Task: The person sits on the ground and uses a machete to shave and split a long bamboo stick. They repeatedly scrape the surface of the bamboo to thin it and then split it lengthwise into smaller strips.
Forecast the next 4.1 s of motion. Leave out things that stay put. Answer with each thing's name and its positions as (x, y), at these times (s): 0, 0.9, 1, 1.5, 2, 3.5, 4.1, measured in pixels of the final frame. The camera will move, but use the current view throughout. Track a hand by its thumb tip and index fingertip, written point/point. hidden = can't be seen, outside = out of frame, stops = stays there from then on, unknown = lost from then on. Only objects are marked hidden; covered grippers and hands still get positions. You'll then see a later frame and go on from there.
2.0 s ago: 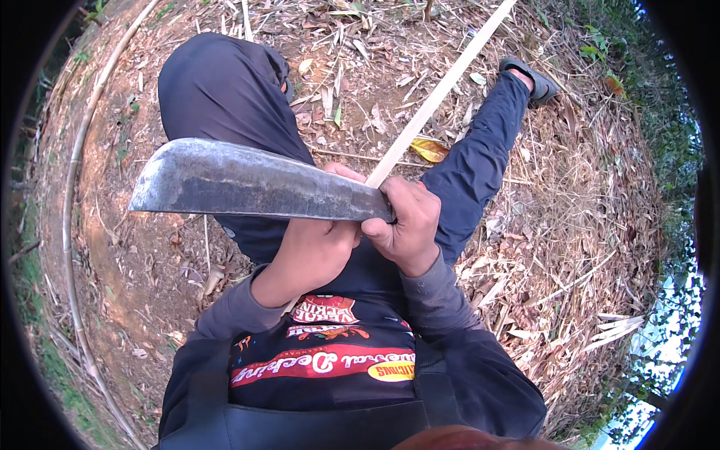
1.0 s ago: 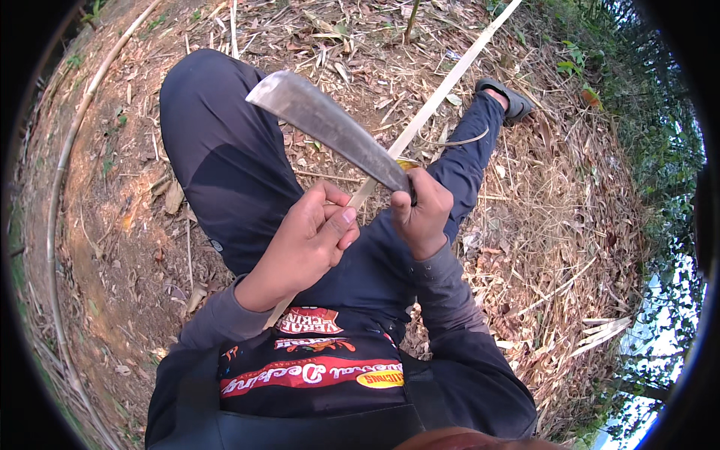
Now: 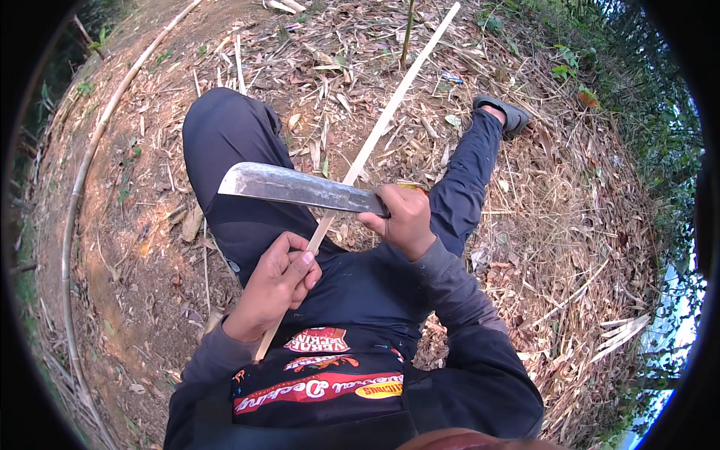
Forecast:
machete with wooden handle: (321, 193) (436, 95) (445, 92) (285, 178) (290, 253) (305, 214) (491, 116)
long pale bamboo strip: (360, 163) (369, 169) (374, 172) (364, 151) (362, 166) (384, 144) (399, 165)
left hand: (310, 251)/(311, 254) (308, 262)/(321, 276) (311, 264)/(324, 276) (332, 225)/(348, 234) (335, 248)/(330, 246) (326, 258)/(329, 276) (292, 320)/(293, 333)
right hand: (352, 220)/(381, 201) (389, 137)/(374, 144) (394, 136)/(381, 142) (348, 217)/(357, 208) (335, 258)/(367, 214) (332, 242)/(368, 218) (484, 130)/(471, 157)

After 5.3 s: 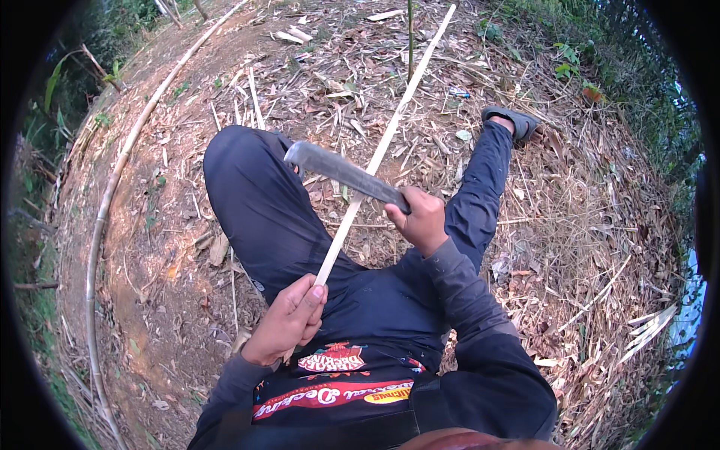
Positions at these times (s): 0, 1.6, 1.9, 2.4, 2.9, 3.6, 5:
machete with wooden handle: (360, 180) (450, 208) (464, 207) (468, 205) (333, 234) (414, 153) (439, 149)
long pale bamboo strip: (372, 166) (220, 257) (276, 338) (305, 293) (394, 216) (396, 219) (380, 227)
left hand: (323, 288)/(323, 305) (341, 283)/(342, 266) (281, 326)/(247, 268) (299, 302)/(294, 331) (355, 252)/(356, 278) (353, 270)/(349, 299) (341, 289)/(337, 313)
right hand: (379, 207)/(402, 200) (431, 219)/(422, 230) (445, 218)/(440, 231) (466, 212)/(441, 205) (365, 276)/(390, 255) (427, 187)/(447, 195) (440, 179)/(455, 184)

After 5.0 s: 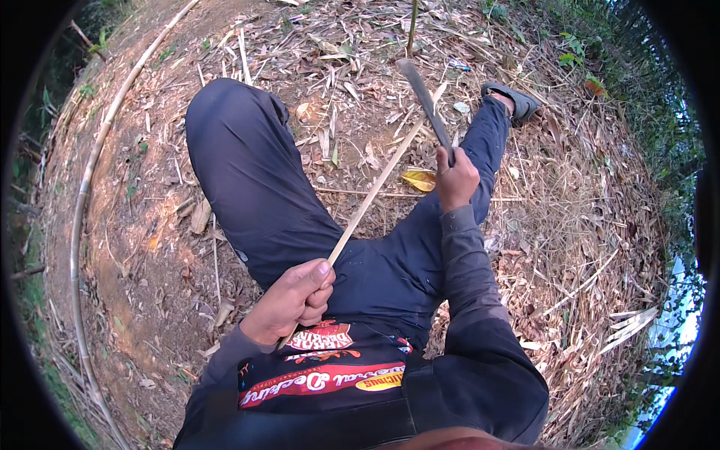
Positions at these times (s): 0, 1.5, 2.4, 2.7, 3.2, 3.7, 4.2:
machete with wooden handle: (434, 118) (467, 106) (323, 229) (378, 158) (405, 129) (461, 124) (408, 122)
long pale bamboo strip: (371, 196) (372, 174) (380, 163) (355, 177) (370, 181) (333, 167) (349, 179)
left hand: (328, 261)/(324, 288) (306, 255)/(311, 282) (346, 243)/(346, 240) (321, 237)/(320, 262) (311, 268)/(309, 291) (293, 236)/(311, 255) (327, 216)/(343, 231)
right hand: (434, 149)/(449, 155) (435, 112)/(414, 120) (349, 246)/(384, 197) (400, 182)/(431, 176) (425, 156)/(440, 161) (464, 139)/(441, 159) (367, 162)/(367, 169)

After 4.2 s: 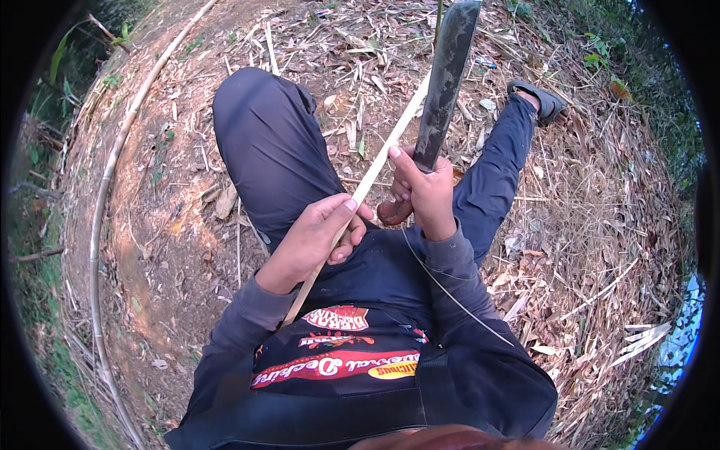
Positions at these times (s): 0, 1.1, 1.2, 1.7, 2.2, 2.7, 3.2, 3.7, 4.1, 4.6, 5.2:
machete with wooden handle: (436, 112) (312, 209) (315, 202) (492, 96) (327, 192) (435, 111) (369, 190) (379, 151) (349, 197) (492, 128) (324, 211)
long pale bamboo strip: (377, 165) (379, 156) (377, 156) (381, 169) (399, 158) (399, 169) (397, 159) (395, 139) (393, 157) (376, 151) (402, 157)
left hand: (354, 201)/(369, 217) (348, 214)/(355, 222) (350, 211)/(358, 219) (340, 238)/(344, 261) (368, 204)/(362, 231) (370, 213)/(367, 238) (367, 205)/(363, 233) (361, 195)/(363, 222) (364, 208)/(363, 236) (354, 182)/(365, 203) (371, 211)/(371, 231)
right hand: (395, 150)/(395, 157) (344, 228)/(382, 195) (346, 224)/(385, 188) (490, 120)/(476, 143) (366, 222)/(404, 200) (441, 147)/(447, 159) (389, 204)/(424, 174) (400, 189)/(423, 182) (373, 209)/(410, 181) (478, 176)/(445, 181) (359, 230)/(405, 194)

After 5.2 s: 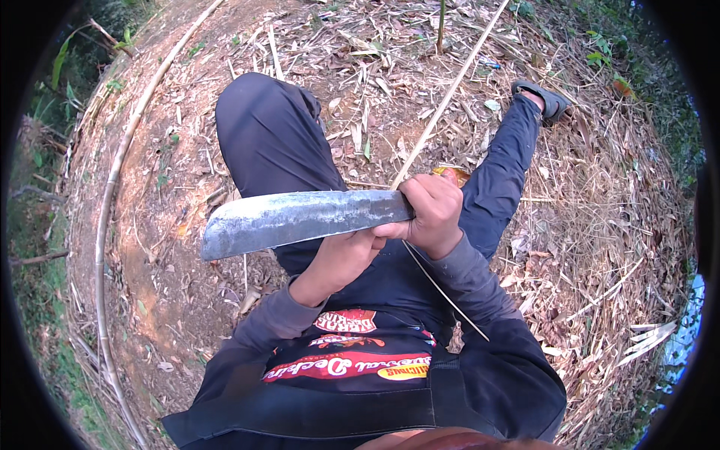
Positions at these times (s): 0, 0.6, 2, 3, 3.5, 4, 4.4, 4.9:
machete with wooden handle: (332, 215) (386, 197) (488, 93) (438, 143) (355, 164) (398, 162) (362, 183) (400, 129)
long pale bamboo strip: (409, 161) (420, 164) (395, 197) (413, 178) (411, 157) (432, 147) (427, 156) (403, 153)
left hand: (379, 215)/(379, 235) (385, 203)/(386, 229) (315, 294)/(313, 314) (385, 211)/(392, 234) (392, 186)/(402, 204) (396, 196)/(398, 215) (398, 190)/(408, 204) (384, 178)/(388, 205)
right hand: (367, 234)/(413, 197) (411, 200)/(455, 181) (496, 117)/(514, 135) (447, 186)/(454, 197) (392, 212)/(420, 200) (429, 187)/(465, 167) (398, 215)/(439, 195) (419, 169)/(450, 169)

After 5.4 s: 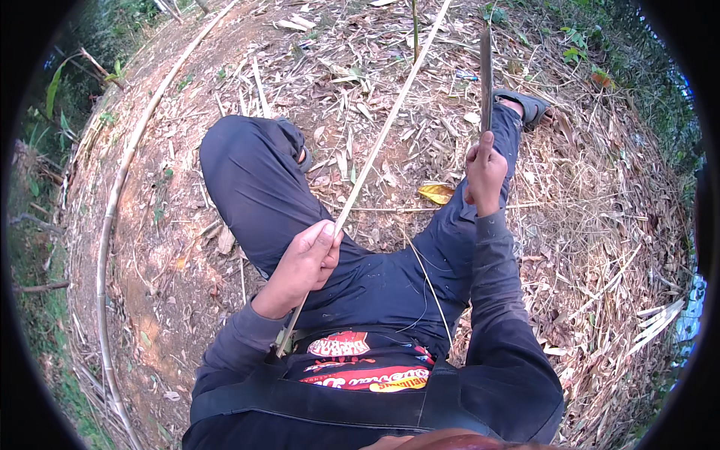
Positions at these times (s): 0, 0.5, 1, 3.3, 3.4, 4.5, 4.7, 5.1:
machete with wooden handle: (486, 107) (349, 215) (377, 210) (418, 184) (419, 182) (429, 185) stops
long pale bamboo strip: (363, 174) (390, 176) (382, 183) (339, 118) (339, 114) (357, 101) (396, 92) (350, 91)
left hand: (332, 221)/(338, 243) (358, 225)/(356, 250) (333, 256)/(335, 278) (332, 165)/(349, 165) (332, 165)/(349, 165) (356, 163)/(368, 165) (376, 174)/(388, 177) (341, 158)/(356, 158)
right hand: (484, 135)/(468, 162) (381, 219)/(415, 193) (400, 215)/(428, 189) (415, 186)/(434, 188) (417, 182)/(436, 183) (207, 404)/(209, 377) outside (294, 438)/(241, 404)

